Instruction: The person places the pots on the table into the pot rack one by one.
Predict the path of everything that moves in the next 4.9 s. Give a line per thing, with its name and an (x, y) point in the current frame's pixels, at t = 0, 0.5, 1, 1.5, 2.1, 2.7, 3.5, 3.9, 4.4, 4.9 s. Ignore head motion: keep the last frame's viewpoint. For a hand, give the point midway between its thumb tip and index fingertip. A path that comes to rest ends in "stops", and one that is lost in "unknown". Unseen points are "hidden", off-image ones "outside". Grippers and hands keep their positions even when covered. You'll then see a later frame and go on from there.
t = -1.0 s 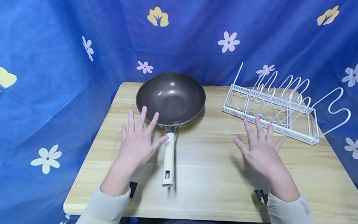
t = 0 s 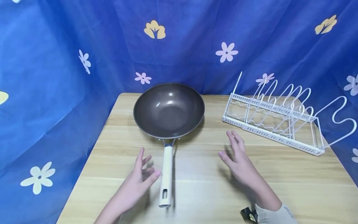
white wok with dark interior: (169, 116) (169, 115) (169, 116) (169, 116) (174, 109) (186, 99) (194, 94) (209, 84) (236, 70) (267, 62)
left hand: (141, 158) (158, 178) (163, 180) (165, 183) (170, 185) (176, 187) (188, 189) (191, 191) (194, 184) (205, 169)
right hand: (215, 141) (180, 148) (159, 148) (155, 150) (160, 148) (169, 146) (175, 150) (184, 147) (196, 140) (213, 130)

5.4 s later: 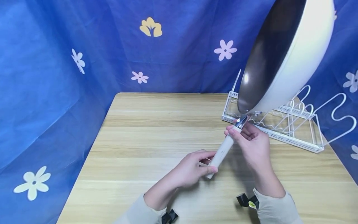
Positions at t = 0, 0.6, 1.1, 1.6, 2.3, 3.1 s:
white wok with dark interior: (282, 61) (263, 67) (254, 76) (250, 84) stops
left hand: (210, 163) (208, 162) (206, 162) (206, 162) (206, 158) (204, 156)
right hand: (222, 126) (218, 126) (216, 126) stops

